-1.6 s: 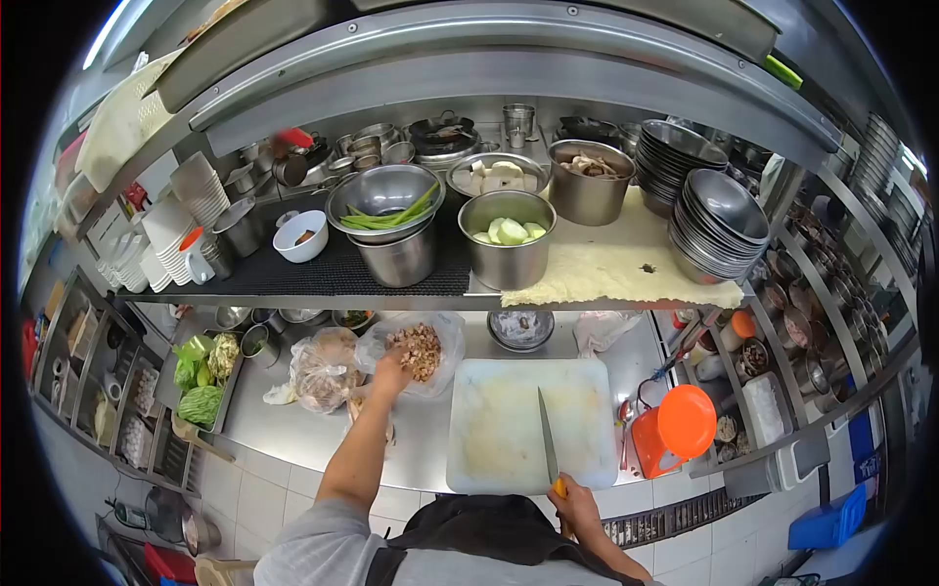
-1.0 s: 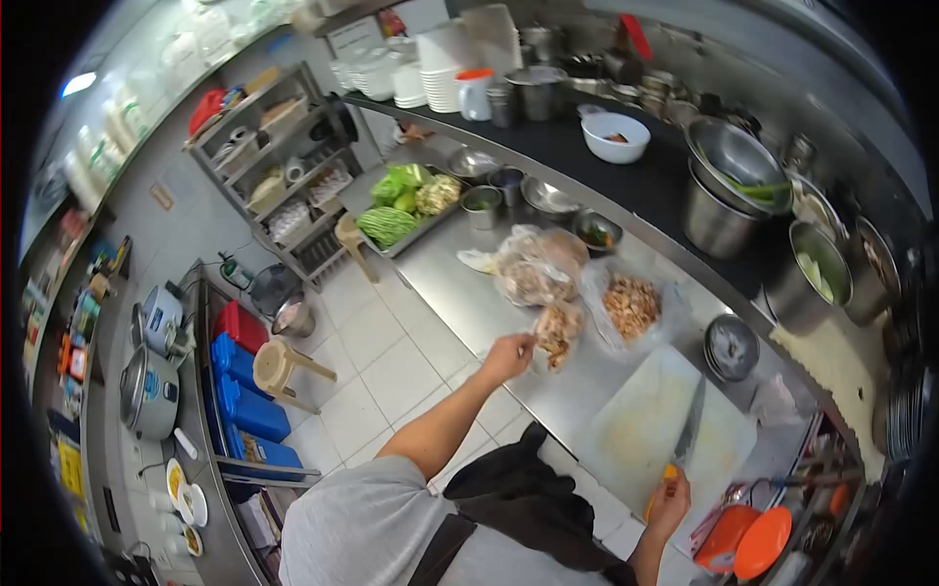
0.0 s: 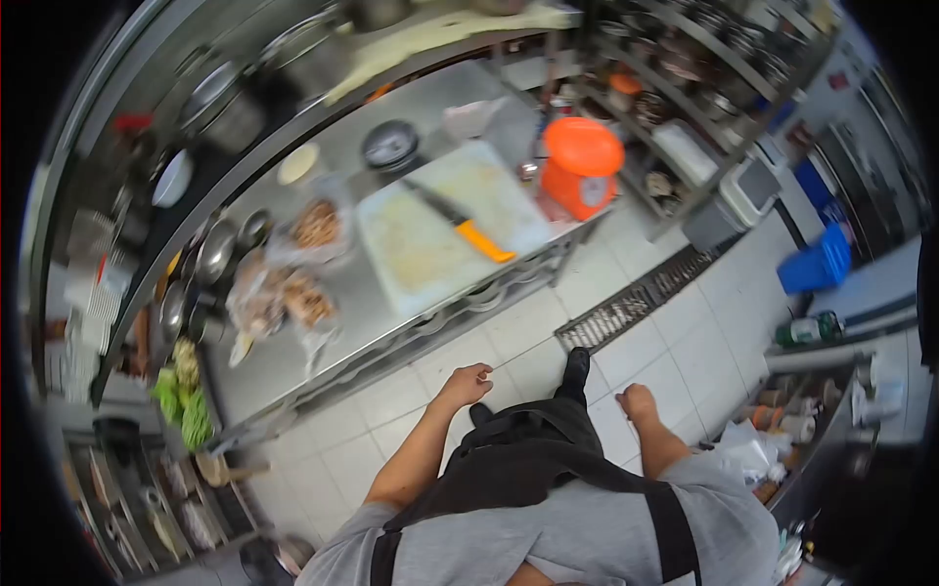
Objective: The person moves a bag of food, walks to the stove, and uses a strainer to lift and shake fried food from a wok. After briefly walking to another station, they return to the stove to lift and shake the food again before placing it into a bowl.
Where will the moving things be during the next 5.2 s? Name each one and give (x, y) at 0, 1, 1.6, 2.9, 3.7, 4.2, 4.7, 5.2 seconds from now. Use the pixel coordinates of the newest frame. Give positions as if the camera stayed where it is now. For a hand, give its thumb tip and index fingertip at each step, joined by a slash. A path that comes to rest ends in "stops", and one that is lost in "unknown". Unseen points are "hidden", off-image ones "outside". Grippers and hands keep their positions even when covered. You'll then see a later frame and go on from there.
left hand: (489, 384)/(489, 370) (685, 198)/(683, 193) (614, 100)/(607, 100) (436, 67)/(434, 73) (367, 111)/(367, 114) (341, 122)/(343, 122) (313, 135)/(315, 136) (289, 153)/(291, 153)
right hand: (619, 394)/(628, 404) (723, 286)/(724, 291) (685, 152)/(689, 156) (515, 29)/(519, 32) (388, 38)/(389, 40) (302, 37)/(300, 35) (300, 34)/(299, 35) (280, 46)/(279, 47)

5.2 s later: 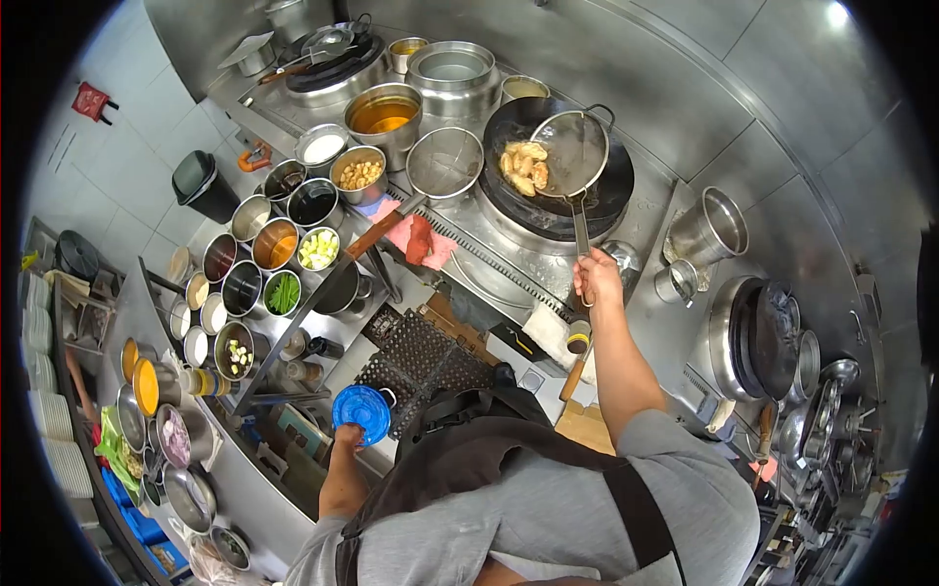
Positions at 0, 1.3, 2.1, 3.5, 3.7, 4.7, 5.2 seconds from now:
wire mesh strainer with metal handle: (569, 154) (594, 166) (563, 140) (562, 128) (593, 130) (559, 146) (568, 160)
fried chicken pieces: (524, 166) (552, 166) (542, 166) (537, 169) (542, 179) stops
left hand: (362, 428)/(363, 431) (365, 434)/(368, 437) (378, 405)/(381, 408) (386, 409)/(387, 408) (388, 411)/(389, 411) (376, 426)/(377, 425) (373, 440)/(375, 440)
right hand: (582, 258)/(579, 255) (589, 247)/(589, 242) (613, 259)/(604, 249) (606, 237)/(598, 225) (629, 242)/(622, 229) (621, 254)/(619, 238) (565, 249)/(576, 235)

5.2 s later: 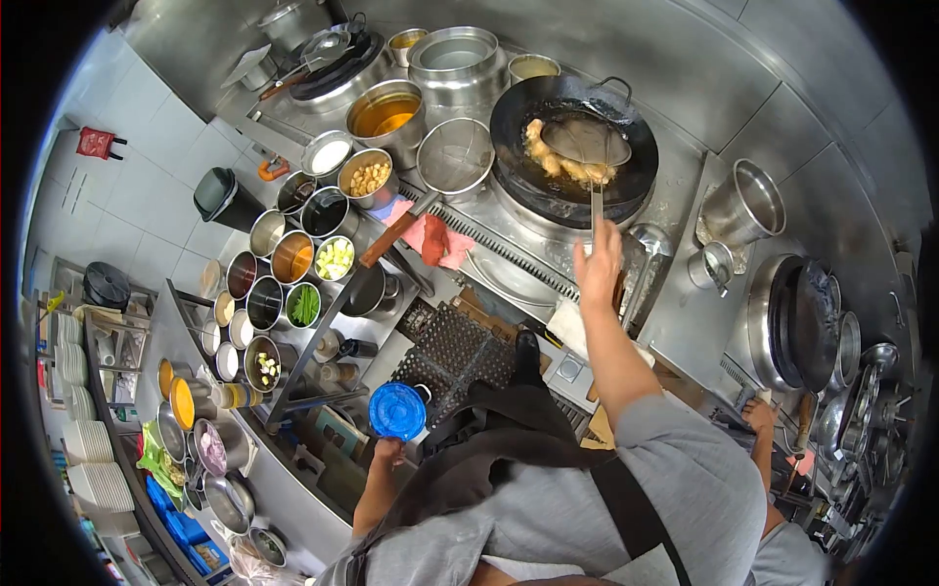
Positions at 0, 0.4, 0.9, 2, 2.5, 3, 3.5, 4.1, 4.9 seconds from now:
wire mesh strainer with metal handle: (585, 141) (589, 154) stops
left hand: (401, 442)/(403, 442) (391, 462)/(392, 460) (393, 470)/(390, 469) (392, 461)/(388, 458) (395, 461)/(393, 461) (401, 435)/(403, 434) (408, 449)/(407, 450) (374, 405)/(375, 411) (354, 370)/(355, 374)
right hand: (580, 246)/(592, 229) (538, 336)/(541, 337) (553, 352)/(551, 354) (561, 342)/(558, 347) (547, 357)/(550, 362) (532, 365)/(537, 360) (520, 367)/(526, 365) (407, 291)/(415, 298) (578, 224)/(600, 208)

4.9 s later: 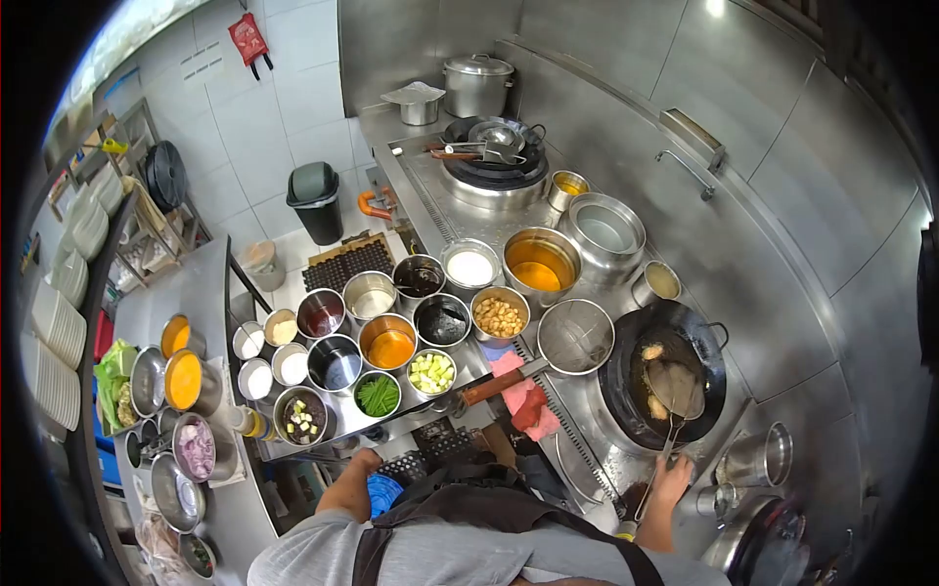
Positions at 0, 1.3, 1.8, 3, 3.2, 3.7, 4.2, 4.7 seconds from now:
wire mesh strainer with metal handle: (676, 390) (728, 379) (743, 394) (681, 356) (683, 353) (664, 339) (722, 391) (682, 388)
fried chicken pieces: (654, 388) (654, 388) (654, 388) (654, 361) (656, 370) (649, 382) (649, 382) (675, 372)
left hand: (381, 464)/(379, 468) (362, 484)/(361, 489) (362, 484)/(361, 481) (376, 465)/(377, 467) (378, 472)/(379, 474) (385, 467)/(387, 470) (372, 473)/(372, 475) (396, 463)/(398, 462)
right hand: (662, 459)/(682, 452) (674, 482)/(677, 473) (690, 493)/(690, 486) (650, 454)/(648, 452) (654, 468)/(650, 462) (647, 478)/(644, 469) (676, 509)/(683, 499) (646, 449)/(646, 448)

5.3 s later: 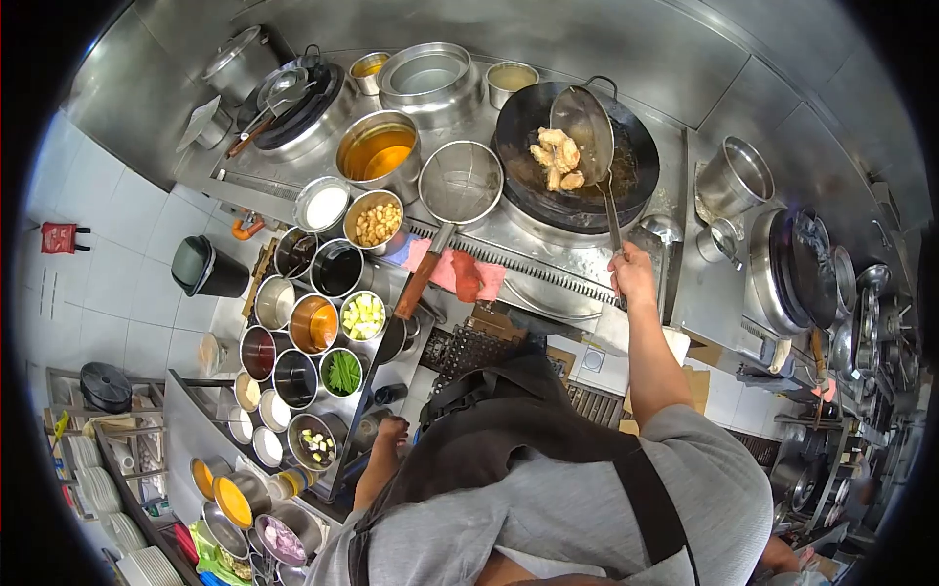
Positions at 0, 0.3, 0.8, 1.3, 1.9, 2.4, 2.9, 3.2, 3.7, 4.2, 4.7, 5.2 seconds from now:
wire mesh strainer with metal handle: (582, 135) (577, 133) (568, 122) (589, 130) (690, 185) (691, 138) (637, 83) (565, 107) (532, 162) (525, 163) (570, 157) (616, 143)
left hand: (406, 424)/(409, 424) (409, 405)/(413, 406) (411, 429)/(413, 429) (408, 427)/(409, 432) (392, 439)/(391, 443) (396, 417)/(395, 418) unknown
right hand: (618, 260)/(612, 257) (628, 266)/(626, 249) (620, 265)/(611, 252) (633, 267)/(632, 246) (686, 221)/(688, 220) (688, 230)/(694, 226) (665, 228)/(667, 209) (627, 258)/(624, 244) (603, 285)/(603, 273) (595, 289)/(598, 274) (634, 294)/(634, 275) (654, 278)/(656, 261)

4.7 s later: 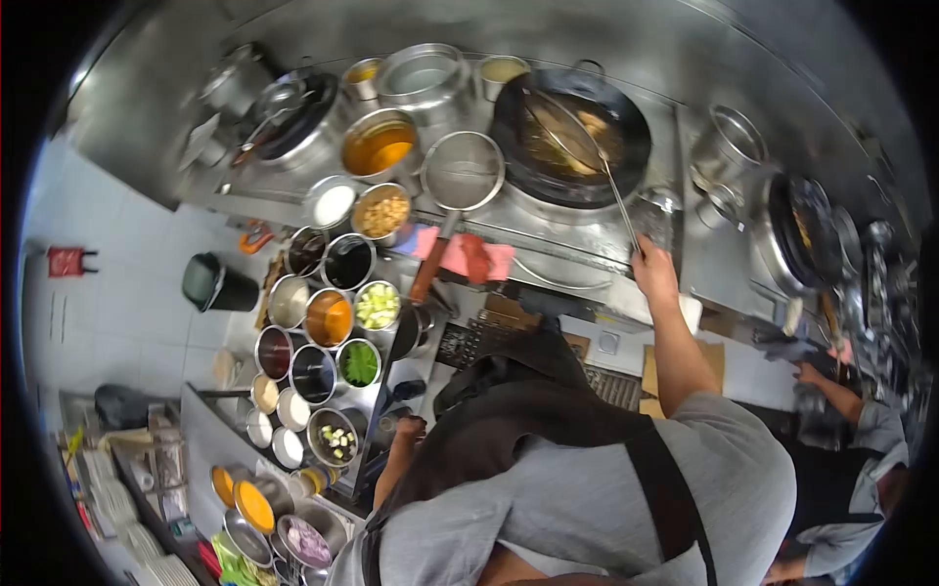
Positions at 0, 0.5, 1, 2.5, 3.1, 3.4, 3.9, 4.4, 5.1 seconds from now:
wire mesh strainer with metal handle: (563, 129) (605, 112) (581, 102) (566, 98) (582, 108) (578, 116) (608, 121) (553, 92) (607, 137)
left hand: (427, 421)/(426, 422) (430, 410)/(429, 410) (425, 406)/(427, 410) (425, 406)/(422, 406) (427, 394)/(429, 395) (431, 407)/(432, 407) stops
right hand: (640, 253)/(638, 235) (658, 236)/(657, 220) (626, 206)/(622, 191) (625, 227)/(621, 208) (627, 205)/(630, 192) (625, 208)/(627, 195) (622, 215)/(619, 212) (611, 208)/(603, 200) (633, 227)/(630, 224)

